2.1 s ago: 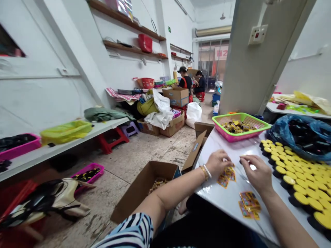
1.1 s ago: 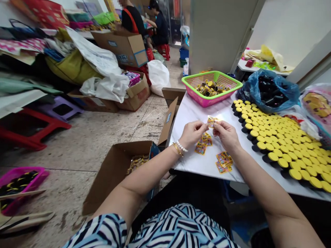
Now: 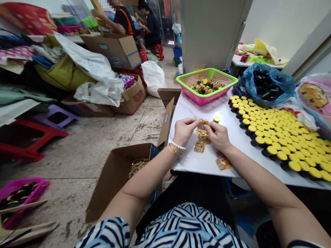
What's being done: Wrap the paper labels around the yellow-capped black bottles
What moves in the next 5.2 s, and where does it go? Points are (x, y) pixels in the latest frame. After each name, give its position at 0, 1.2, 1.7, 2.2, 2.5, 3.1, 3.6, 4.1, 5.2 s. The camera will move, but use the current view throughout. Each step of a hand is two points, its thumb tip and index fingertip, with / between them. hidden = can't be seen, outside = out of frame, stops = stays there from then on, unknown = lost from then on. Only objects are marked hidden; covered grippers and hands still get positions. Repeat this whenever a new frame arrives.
yellow-capped black bottle: (217, 120) (219, 121) (209, 120) (208, 123) (205, 122) (202, 126) (202, 128) (203, 129) (198, 130)
yellow printed label: (204, 123) (204, 122) (200, 121) (202, 123) (201, 122) (200, 126) (201, 128) (202, 128) (199, 129)
left hand: (204, 120)/(201, 122) (201, 120)/(201, 122) (199, 118)/(198, 120) (200, 119)/(199, 121) (204, 122)/(203, 119) (204, 124)/(203, 123) (203, 123)/(203, 127) (204, 128)/(204, 124) (199, 119)/(201, 131)
right hand: (205, 126)/(208, 133) (217, 120)/(215, 116) (212, 121)/(213, 115) (209, 123)/(212, 118) (209, 126)/(210, 118) (206, 129)/(206, 121) (204, 127)/(206, 125) (208, 121)/(207, 127) (203, 130)/(204, 125)

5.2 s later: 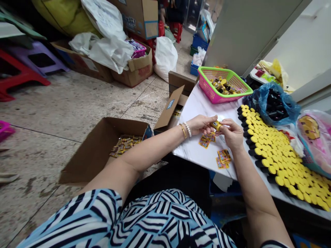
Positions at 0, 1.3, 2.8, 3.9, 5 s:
yellow printed label: hidden hidden hidden (209, 121) (225, 122)
left hand: (220, 116)/(215, 127) (213, 131)/(212, 130) (212, 124)/(210, 124) (210, 125)/(208, 126) (226, 123)/(220, 122)
right hand: (219, 127)/(220, 123) (246, 131)/(248, 129) (225, 122)/(222, 123) (230, 122)/(225, 124) (231, 119)/(228, 113)

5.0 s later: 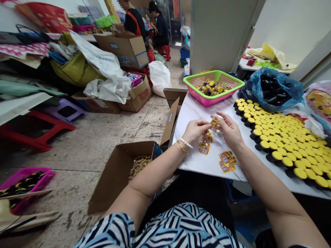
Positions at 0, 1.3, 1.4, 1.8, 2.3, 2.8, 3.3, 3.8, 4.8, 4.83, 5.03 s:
yellow-capped black bottle: hidden hidden hidden hidden hidden (222, 122) (217, 120) (218, 120) (208, 123) (208, 123) (210, 124)
yellow printed label: (215, 124) (215, 123) (215, 124) (213, 123) (212, 125) (210, 121) (208, 121) (211, 121) (205, 121) (205, 121) (207, 124)
left hand: (215, 125)/(211, 125) (211, 122)/(210, 122) (212, 123)/(210, 123) (213, 124)/(210, 124) (212, 121)/(208, 124) (208, 120)/(208, 120) (208, 120)/(207, 120) (208, 117)/(207, 120) (213, 125)/(211, 122) (214, 125)/(211, 122) (212, 121)/(210, 123)
right hand: (218, 120)/(216, 114) (213, 123)/(213, 130) (211, 123)/(212, 130) (210, 125)/(214, 129) (210, 126)/(213, 129) (222, 123)/(223, 118) (219, 121)/(220, 118) (217, 124)/(222, 119) (209, 130)/(212, 124) stops

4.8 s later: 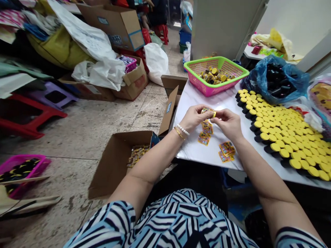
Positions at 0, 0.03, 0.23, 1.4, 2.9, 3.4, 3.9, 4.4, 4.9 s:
yellow-capped black bottle: hidden hidden hidden hidden (227, 125) (220, 121) (220, 121) hidden hidden
yellow printed label: hidden hidden hidden hidden hidden (211, 121) (214, 115) stops
left hand: (217, 115)/(213, 113) (217, 115)/(213, 112) (215, 111)/(212, 114) (211, 107)/(210, 119) (209, 127)/(208, 127) (209, 117)/(207, 117) (213, 112)/(208, 110) (210, 106)/(207, 110) (209, 106)/(210, 115)
right hand: (211, 120)/(214, 114) (211, 120)/(214, 115) (211, 120)/(215, 113) (215, 117)/(216, 115) (224, 122)/(227, 121) (224, 109)/(224, 113) (215, 113)/(217, 109) (217, 110)/(219, 118) (219, 109)/(217, 119)

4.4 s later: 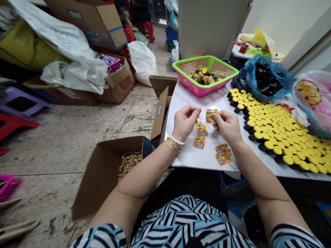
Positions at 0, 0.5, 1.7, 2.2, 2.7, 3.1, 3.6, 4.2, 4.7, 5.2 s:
yellow-capped black bottle: hidden hidden (222, 115) (219, 112) (216, 115) (220, 114) (214, 118) (211, 120) (209, 124) (204, 124)
yellow printed label: (212, 116) (210, 116) (205, 114) (204, 113) (204, 116) (207, 112) (202, 115) (205, 118) (204, 121) (202, 122)
left hand: (204, 109)/(201, 112) (203, 109)/(204, 118) (202, 113)/(204, 114) (201, 112)/(200, 113) (204, 113)/(203, 114) (206, 113)/(204, 111) (209, 119)/(207, 113) (211, 121)/(209, 116) (210, 120)/(207, 118) (208, 118)/(209, 119)
right hand: (212, 113)/(214, 120) (214, 111)/(212, 121) (220, 115)/(219, 109) (219, 117)/(220, 106) (215, 119)/(216, 110) (217, 118)/(219, 109) (214, 123)/(217, 112) (210, 125)/(213, 116) (207, 127)/(208, 118) (206, 126)/(207, 116)

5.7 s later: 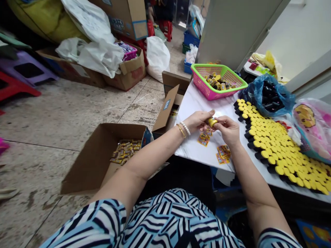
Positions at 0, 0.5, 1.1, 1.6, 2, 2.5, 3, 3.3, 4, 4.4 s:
yellow printed label: hidden hidden hidden hidden hidden hidden (217, 124) (221, 123) (222, 135) (225, 138)
left hand: (216, 110)/(213, 122) (218, 111)/(215, 121) (216, 111)/(212, 121) (212, 115)/(209, 118) (209, 129)/(208, 126) (211, 130)/(209, 129) (216, 123)/(214, 124) (223, 123)/(219, 123) (221, 137)/(217, 138) (222, 130)/(216, 136)
right hand: (215, 124)/(216, 121) (218, 122)/(220, 120) (215, 122)/(217, 116) (241, 82)/(244, 78) (243, 116)/(247, 114) (228, 124)/(230, 122) (234, 112)/(231, 117) (226, 118)/(222, 121) (226, 138)/(221, 137) (226, 137)/(223, 143)

